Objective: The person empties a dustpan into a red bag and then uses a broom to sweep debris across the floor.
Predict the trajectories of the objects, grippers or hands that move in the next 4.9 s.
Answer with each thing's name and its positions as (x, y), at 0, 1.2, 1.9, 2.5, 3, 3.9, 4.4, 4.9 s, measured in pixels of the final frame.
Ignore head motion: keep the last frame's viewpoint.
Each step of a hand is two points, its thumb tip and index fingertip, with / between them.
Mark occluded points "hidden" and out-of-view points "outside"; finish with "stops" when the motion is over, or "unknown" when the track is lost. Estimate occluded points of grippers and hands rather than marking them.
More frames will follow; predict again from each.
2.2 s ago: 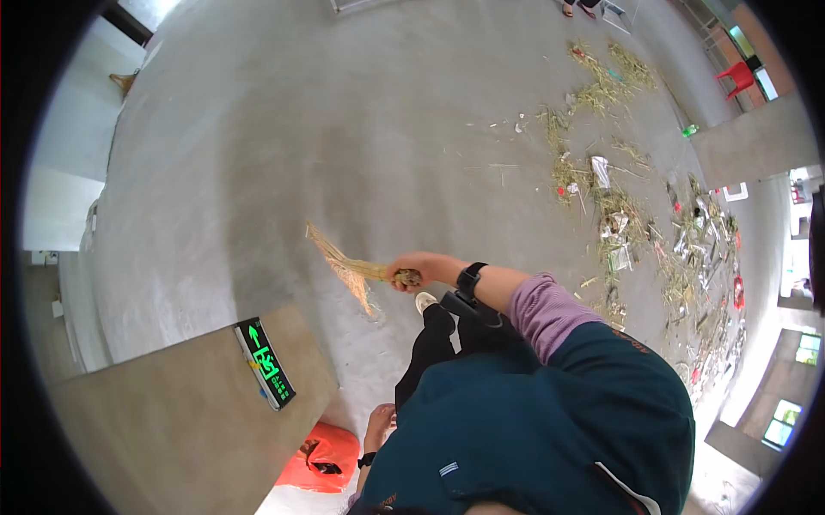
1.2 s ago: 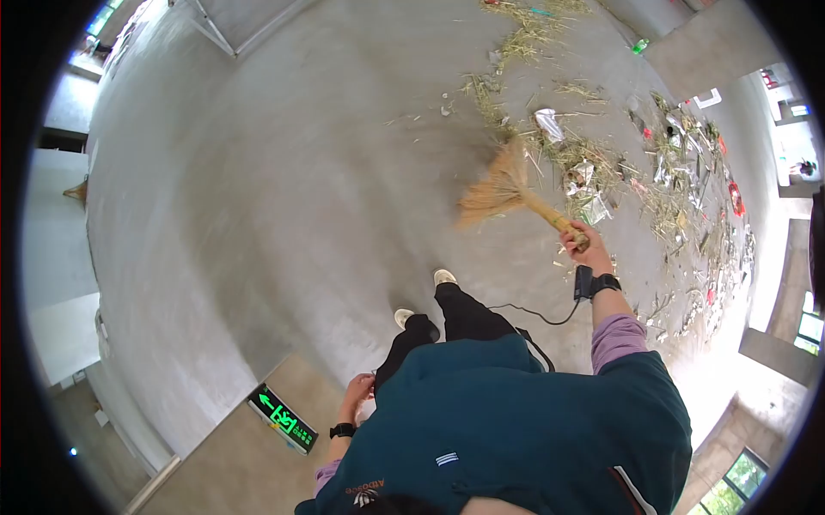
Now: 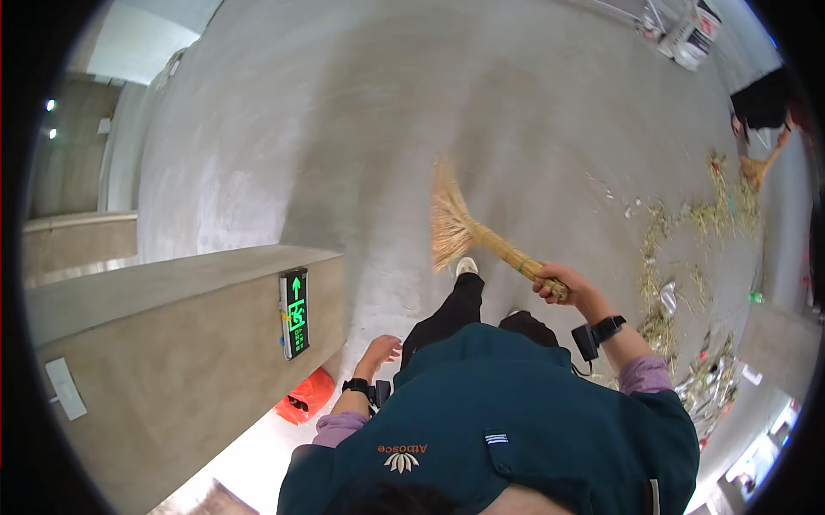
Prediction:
straw hand broom: (474, 232) (328, 192) hidden hidden hidden hidden (733, 33) (751, 170)
right hand: (539, 272)/(529, 268) (353, 191)/(359, 194) unknown

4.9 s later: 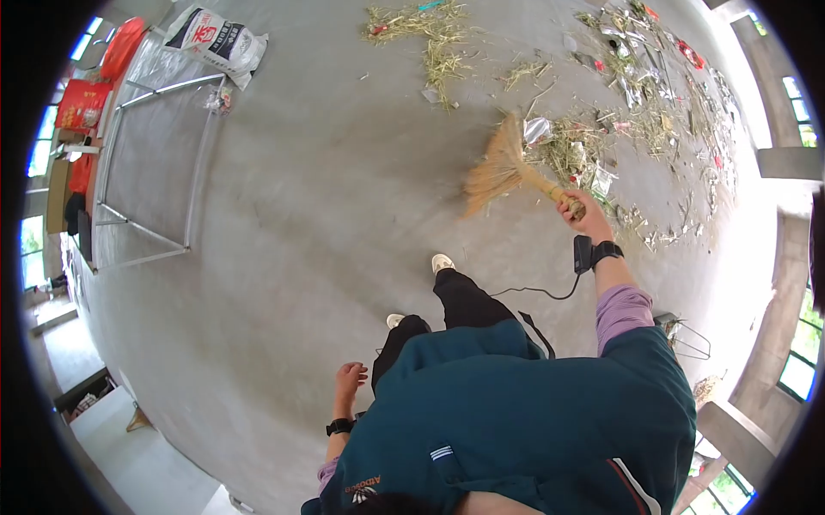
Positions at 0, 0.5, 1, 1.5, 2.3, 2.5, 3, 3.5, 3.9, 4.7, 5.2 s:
straw hand broom: (518, 170) (496, 168) (464, 215) (531, 182) (271, 337) (260, 333) (305, 230) (454, 105) (498, 88) (466, 129) (571, 128)
left hand: (358, 365)/(363, 364) (356, 345)/(360, 346) (343, 334)/(348, 334) (351, 336)/(356, 337) (335, 410)/(342, 409) (326, 408)/(333, 407) (339, 373)/(347, 374) (359, 270)/(362, 272) (324, 230)/(328, 235) (313, 179)/(314, 184) (391, 165)/(388, 170)
right hand: (566, 191)/(559, 197) (536, 218)/(534, 224) (524, 247)/(515, 251) (548, 229)/(544, 233) (302, 327)/(307, 327) (272, 315)/(277, 316) (347, 201)/(351, 212) (528, 128)/(527, 120) (535, 111)/(530, 117) (509, 171)/(504, 176) (579, 185)/(573, 182)

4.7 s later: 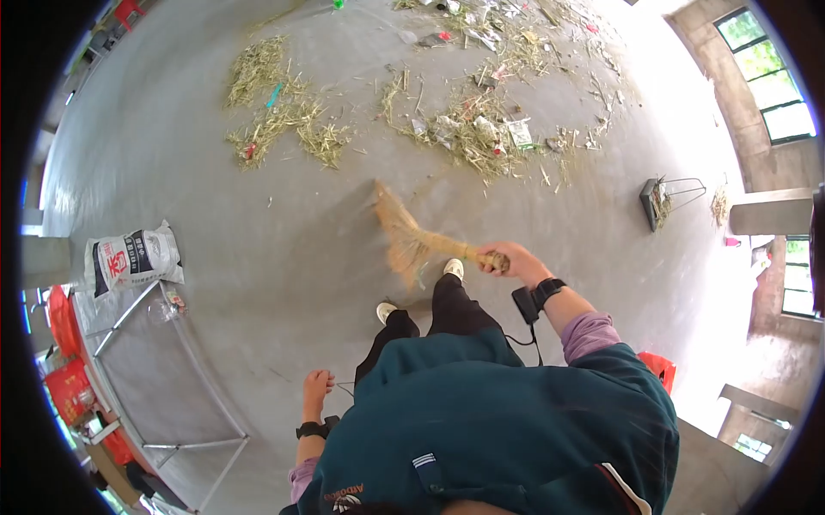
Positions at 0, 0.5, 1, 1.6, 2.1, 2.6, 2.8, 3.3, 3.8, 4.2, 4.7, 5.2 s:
straw hand broom: (418, 239) (509, 169) (568, 160) (614, 158) (598, 160) (599, 70) (626, 90) (649, 146) (660, 92) (679, 124) (663, 91) (690, 119)
left hand: (326, 373)/(330, 373) (383, 322)/(383, 325) (445, 249)/(442, 255) (460, 140)/(456, 145) (431, 80)/(429, 85) (448, 73)/(444, 78) (464, 67)/(460, 72) (538, 70)/(533, 74) (573, 71)/(569, 74) (583, 58)/(579, 61) (592, 47)/(588, 49) (624, 59)/(620, 61)
right hand: (482, 249)/(481, 256) (552, 220)/(543, 218) (593, 201)/(582, 203) (619, 209)/(611, 213) (578, 157)/(579, 162) (598, 97)/(595, 100) (617, 114)/(615, 116) (632, 125)/(630, 126) (660, 108)/(657, 111) (674, 128)/(672, 131) (657, 95)/(657, 97) (689, 129)/(687, 132)

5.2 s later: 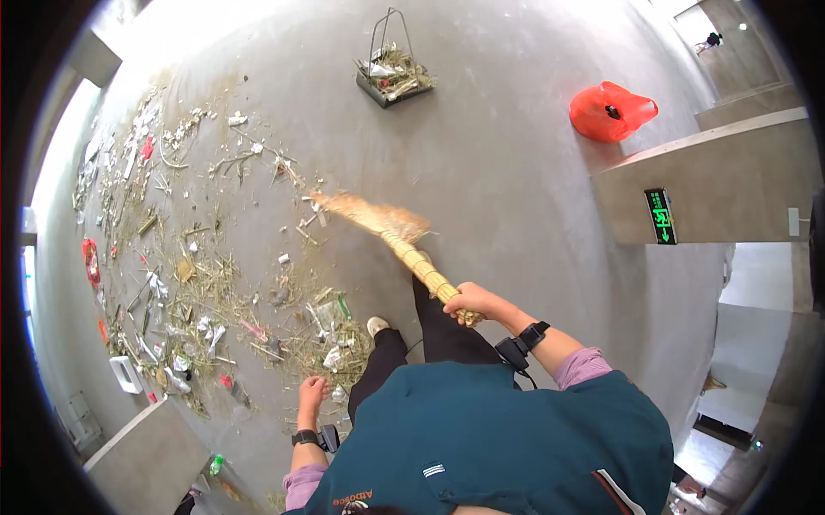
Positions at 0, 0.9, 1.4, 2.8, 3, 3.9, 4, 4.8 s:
straw hand broom: (391, 236) (474, 138) (334, 260) (340, 227) (272, 250) (290, 102) (266, 92) (281, 44)
left hand: (322, 380)/(325, 379) (368, 347)/(370, 348) (341, 393)/(345, 392) (433, 393)/(437, 389) (420, 395)/(427, 392) (287, 307)/(294, 307) (275, 277)/(281, 278) (215, 200)/(221, 205)
right hand: (447, 309)/(451, 310) (474, 194)/(473, 193) (371, 317)/(375, 316) (347, 215)/(353, 218) (294, 217)/(300, 221) (287, 128)/(293, 131) (271, 112)/(276, 115) (287, 52)/(291, 55)

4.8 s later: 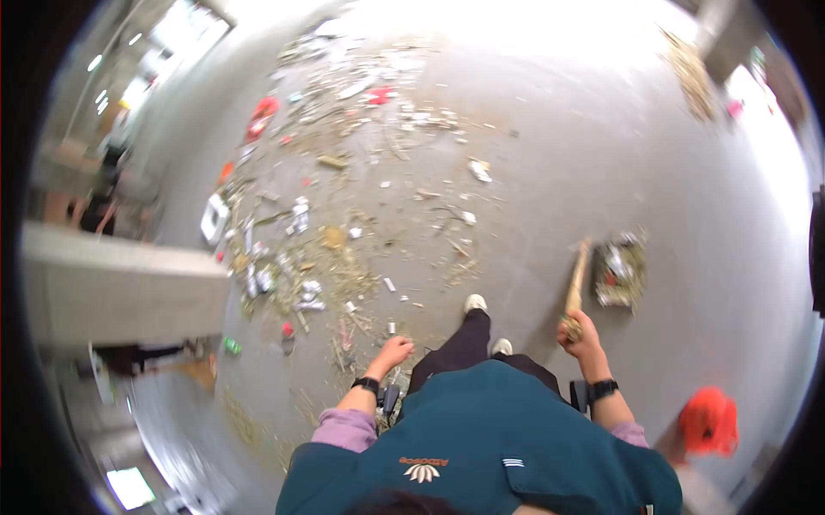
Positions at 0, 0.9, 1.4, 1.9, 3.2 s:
straw hand broom: (575, 288) (508, 160) (558, 159) (594, 128) (593, 96)
left hand: (412, 345)/(412, 347) (426, 300)/(427, 303) (471, 278)/(470, 283) (454, 243)/(455, 250) (458, 164)/(459, 170)
right hand: (570, 311)/(569, 318) (579, 250)/(577, 252) (628, 235)/(627, 240) (594, 160)/(595, 167) (582, 114)/(581, 119)

